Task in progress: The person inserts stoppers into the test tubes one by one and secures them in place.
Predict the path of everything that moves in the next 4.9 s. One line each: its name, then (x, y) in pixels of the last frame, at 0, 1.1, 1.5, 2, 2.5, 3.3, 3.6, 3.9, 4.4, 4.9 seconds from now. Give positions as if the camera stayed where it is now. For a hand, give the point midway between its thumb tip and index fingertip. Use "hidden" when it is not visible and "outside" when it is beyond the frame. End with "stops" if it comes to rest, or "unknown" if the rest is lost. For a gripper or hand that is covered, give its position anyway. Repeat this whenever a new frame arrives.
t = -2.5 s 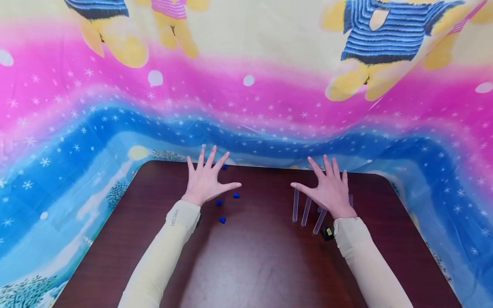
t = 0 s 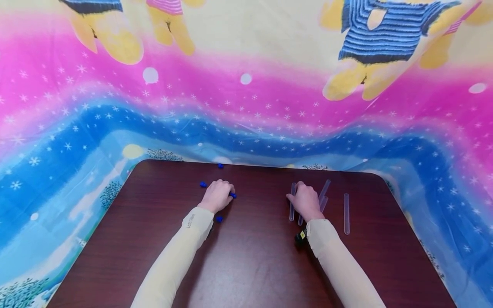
blue stopper: (234, 196) (233, 192) (232, 189) (232, 185) (232, 181) (235, 176) (236, 174) (238, 173) (240, 172) (244, 173)
clear test tube: (292, 203) (292, 202) (292, 200) (292, 196) (287, 192) (281, 189) (277, 186) (275, 187) (271, 190) (267, 191)
left hand: (235, 196) (238, 194) (237, 190) (236, 186) (237, 182) (240, 176) (242, 174) (243, 173) (246, 172) (250, 172)
right hand: (294, 194) (296, 195) (295, 193) (293, 187) (288, 186) (281, 185) (278, 186) (276, 187) (271, 190) (267, 191)

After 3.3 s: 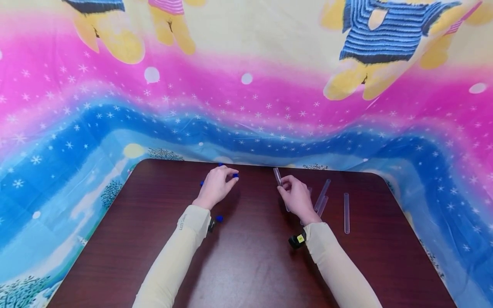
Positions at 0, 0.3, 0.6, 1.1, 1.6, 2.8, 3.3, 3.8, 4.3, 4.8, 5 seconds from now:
blue stopper: (236, 175) (237, 174) (238, 172) (241, 172) (245, 172) (250, 175) stops
clear test tube: (282, 188) (278, 186) (276, 187) (272, 190) (268, 191) (263, 191) (263, 189) stops
left hand: (241, 176) (243, 174) (243, 172) (246, 171) (250, 172) (254, 173) (253, 170) stops
right hand: (282, 184) (279, 185) (276, 187) (272, 190) (267, 191) (263, 192) (263, 189) stops

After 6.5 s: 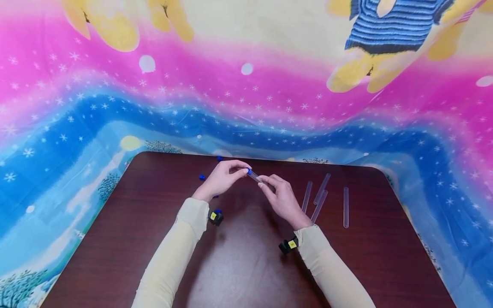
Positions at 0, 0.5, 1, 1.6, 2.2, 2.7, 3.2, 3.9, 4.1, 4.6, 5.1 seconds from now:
blue stopper: (250, 172) (249, 171) (249, 168) (257, 167) (268, 167) (274, 166) (280, 164) (283, 165) stops
clear test tube: (261, 181) (261, 183) (261, 182) (268, 182) (279, 182) (284, 183) (288, 182) (290, 185) stops
left hand: (252, 170) (251, 168) (247, 162) (240, 160) (231, 160) (224, 162) (218, 163) (214, 167) (212, 168) stops
right hand: (260, 182) (260, 183) (261, 182) (268, 182) (279, 181) (284, 181) stops

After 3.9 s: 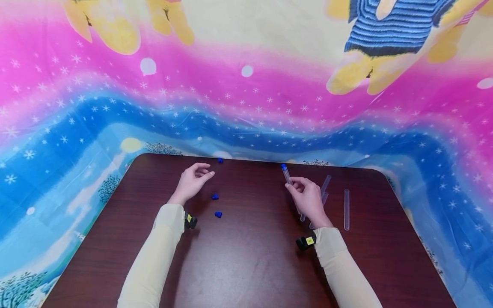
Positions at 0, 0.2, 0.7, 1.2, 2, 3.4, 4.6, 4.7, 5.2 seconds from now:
blue stopper: (283, 167) (285, 167) (285, 167) (284, 167) (286, 173) (284, 175) stops
blue stopper: (202, 179) (202, 179) (202, 179) (202, 179) (202, 179) (202, 177) (209, 167) (210, 168) (214, 168)
clear test tube: (290, 187) (291, 190) (290, 190) (288, 190) (287, 195) stops
left hand: (214, 169) (212, 170) (209, 171) (209, 172) (206, 176) (205, 178) (213, 167) (214, 168) (217, 168)

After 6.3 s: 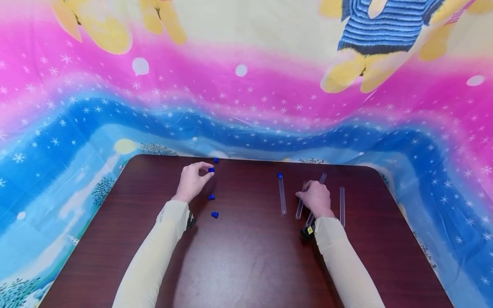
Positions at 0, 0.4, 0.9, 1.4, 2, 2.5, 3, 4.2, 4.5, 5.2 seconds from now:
blue stopper: (211, 170) (212, 170) (212, 171) (211, 171) (212, 169) (214, 167) (217, 164) (227, 164) (231, 167) (236, 168)
clear test tube: (300, 203) (298, 201) (297, 200) (298, 197) (300, 191) (300, 186) (297, 182) (283, 182) (281, 184) (276, 185)
left hand: (215, 170) (216, 170) (215, 171) (214, 171) (216, 169) (218, 167) (222, 164) (231, 164) (234, 167) (240, 167)
right hand: (304, 193) (303, 194) (301, 194) (301, 191) (301, 184) (301, 181) (299, 179) (283, 180) (280, 181) (276, 182)

